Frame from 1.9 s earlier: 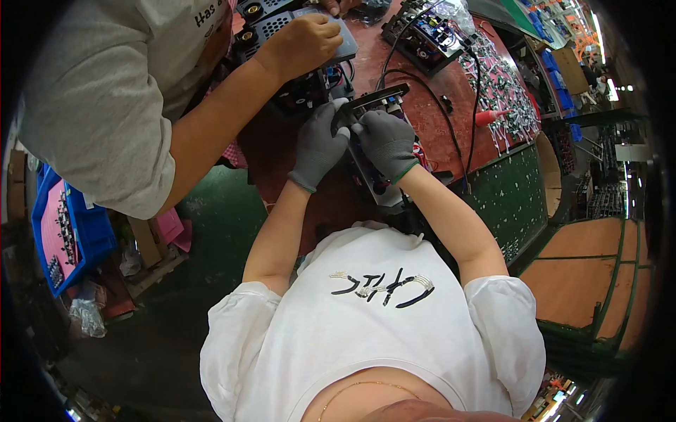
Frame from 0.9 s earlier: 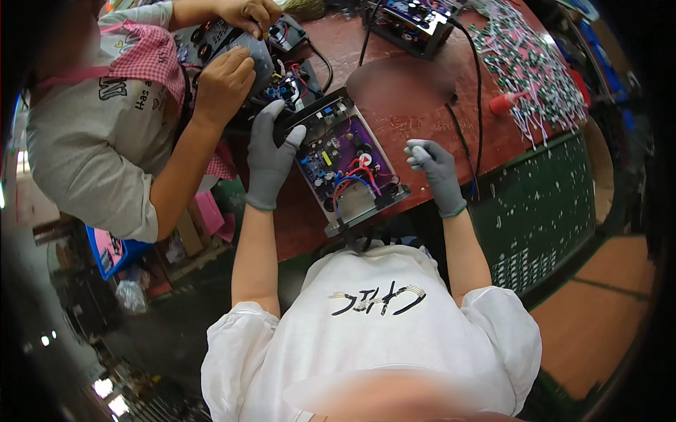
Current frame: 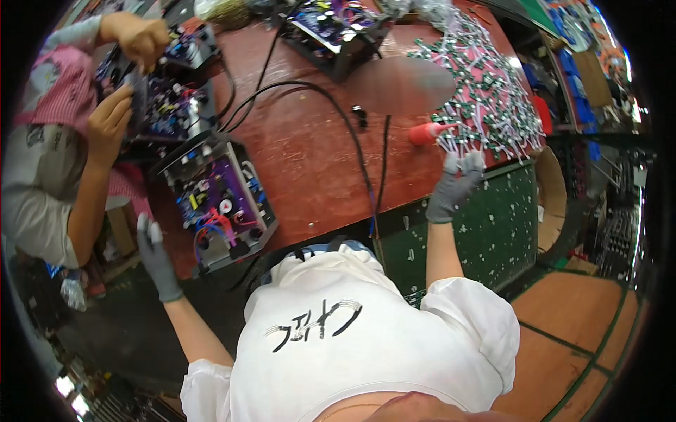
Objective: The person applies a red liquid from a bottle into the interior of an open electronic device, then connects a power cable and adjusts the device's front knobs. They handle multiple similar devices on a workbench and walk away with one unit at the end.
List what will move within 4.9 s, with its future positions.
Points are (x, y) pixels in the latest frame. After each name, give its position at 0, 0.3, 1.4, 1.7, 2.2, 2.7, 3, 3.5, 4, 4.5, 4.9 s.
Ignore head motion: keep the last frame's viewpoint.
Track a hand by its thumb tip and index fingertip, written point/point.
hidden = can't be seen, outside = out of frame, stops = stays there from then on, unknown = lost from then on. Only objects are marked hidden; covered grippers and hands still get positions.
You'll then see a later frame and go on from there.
red squeeze bottle: (425, 134) (424, 134) (389, 166) (403, 167) (322, 176) (293, 135) (322, 104) (316, 109) (266, 100) (213, 112) (204, 112)
left hand: (154, 224)/(144, 212) (142, 225)/(138, 213) (205, 218)/(195, 180) (329, 225)/(328, 186) (321, 199)/(322, 167) (290, 173)/(260, 130) (232, 246)/(198, 214) (175, 212)/(164, 194) (182, 155)/(183, 139) (181, 154)/(188, 145) (183, 153)/(189, 143)
right hand: (445, 155)/(468, 152) (407, 136)/(440, 127) (370, 167)/(392, 154) (383, 165)/(401, 157) (312, 217)/(305, 158) (345, 125)/(278, 122) (357, 93)/(310, 90) (340, 81)/(309, 88) (267, 73)/(271, 71) (185, 99)/(230, 57) (174, 104)/(217, 58)

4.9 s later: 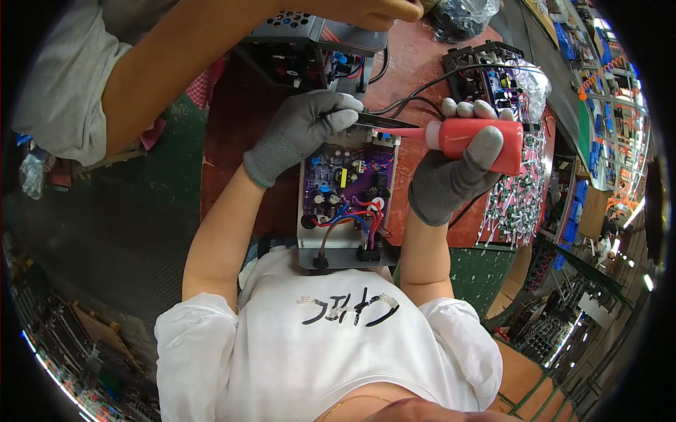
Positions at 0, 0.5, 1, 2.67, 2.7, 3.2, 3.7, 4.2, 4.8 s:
red squeeze bottle: (473, 142) (472, 138) (471, 138) (473, 140) (473, 140) (485, 141) (479, 170) (453, 166) (442, 168)
left hand: (353, 115)/(358, 107) (352, 116)/(357, 108) (351, 116)/(358, 110) (351, 116)/(357, 109) (351, 116)/(356, 109) (350, 116)/(354, 111) (356, 140)/(347, 88) (345, 139)/(354, 94) (345, 132)/(355, 92)
right hand: (493, 134)/(505, 111) (491, 138)/(503, 106) (486, 137)/(503, 104) (483, 137)/(502, 105) (483, 138)/(503, 105) (519, 142)/(496, 118) (507, 177)/(490, 154) (463, 167)/(481, 138) (440, 161)/(476, 136)

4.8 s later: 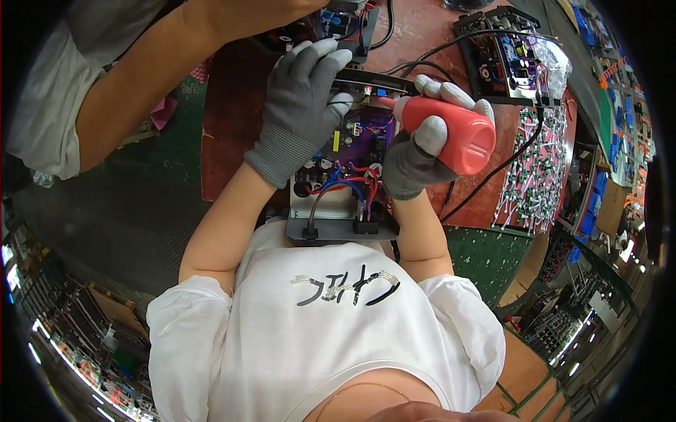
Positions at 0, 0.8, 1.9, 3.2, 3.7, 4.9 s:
open device with purple circuit board: (344, 156) (344, 157) hidden (354, 157) (351, 152) (275, 160)
red squeeze bottle: (444, 129) (444, 132) (440, 132) (490, 132) (482, 126) (309, 84)
right hand: (438, 117)/(485, 97) (436, 119)/(483, 99) (421, 122)/(483, 104) (522, 140)/(502, 118) (512, 132)/(486, 106) (313, 77)/(371, 37)

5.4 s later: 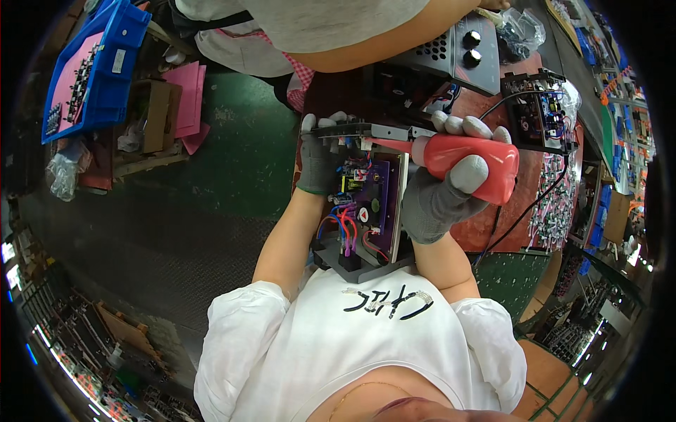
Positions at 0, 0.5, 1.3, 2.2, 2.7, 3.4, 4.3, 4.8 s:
open device with purple circuit board: (368, 200) (366, 202) (362, 202) (362, 203) (361, 203) (361, 204) (368, 201) (386, 190)
red squeeze bottle: (465, 162) (465, 162) (467, 169) (466, 158) (469, 163) (468, 154) (500, 158) (538, 213)
left hand: (315, 125)/(335, 115) (311, 124)/(340, 123) (306, 120)/(330, 123) (308, 119)/(336, 120) (307, 119)/(328, 125) (306, 121)/(329, 127) (305, 120)/(327, 122) (334, 105)/(366, 121)
right hand: (477, 171)/(496, 126) (473, 171)/(495, 127) (482, 177)/(501, 132) (482, 162)/(498, 122) (490, 169)/(501, 127) (486, 152)/(498, 119) (538, 164)/(514, 137) (546, 205)/(539, 198)

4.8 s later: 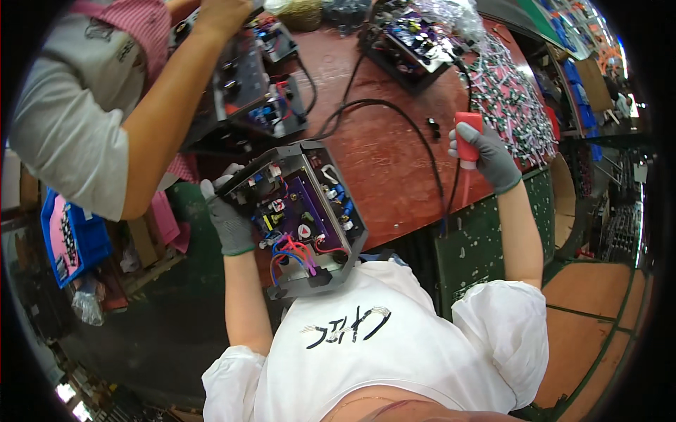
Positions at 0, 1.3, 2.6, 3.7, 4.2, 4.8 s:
open device with purple circuit board: (298, 214) (325, 199) (329, 214) (335, 226) (337, 226) (325, 204)
black power cable: (413, 126) (413, 126) (400, 56) (339, 88) (334, 79) (411, 197)
left hand: (206, 181)/(234, 177) (232, 223)/(244, 206) (248, 182)/(261, 174) (268, 239)/(277, 220) (258, 226)/(271, 207) (303, 295)/(303, 272)
right hand: (463, 127)/(457, 125) (473, 149)/(469, 136) (405, 73)/(403, 64) (346, 99)/(343, 94) (325, 109)/(322, 113) (320, 134)/(302, 127)

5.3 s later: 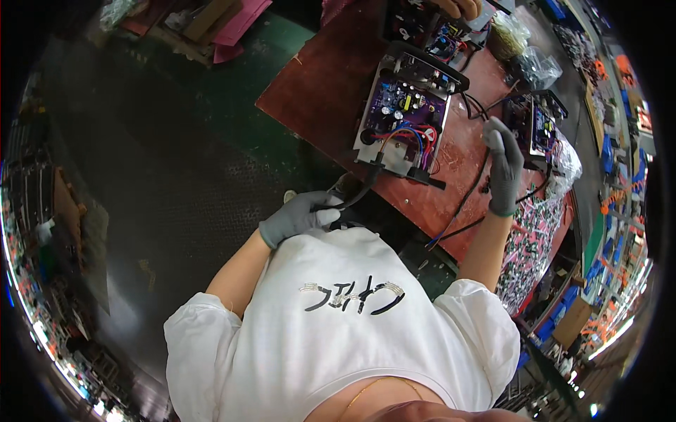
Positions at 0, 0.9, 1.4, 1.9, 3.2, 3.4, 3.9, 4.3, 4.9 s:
open device with purple circuit board: (407, 118) (409, 113) (412, 147) (395, 143) (413, 142) stops
left hand: (339, 212)/(343, 211) (264, 186)/(281, 196) (324, 162)/(342, 163) (328, 163)/(342, 160) (331, 121)/(337, 133) (332, 121)/(336, 136) (330, 125)/(331, 141) (327, 127)/(328, 141) (326, 122)/(326, 134)
right hand: (495, 133)/(492, 120) (464, 75)/(459, 71) (483, 142)/(481, 139) (456, 120)/(447, 130) (487, 48)/(491, 42) (492, 41)/(493, 36) (503, 21)/(504, 19) (504, 16)/(508, 14) (505, 13)/(510, 18)

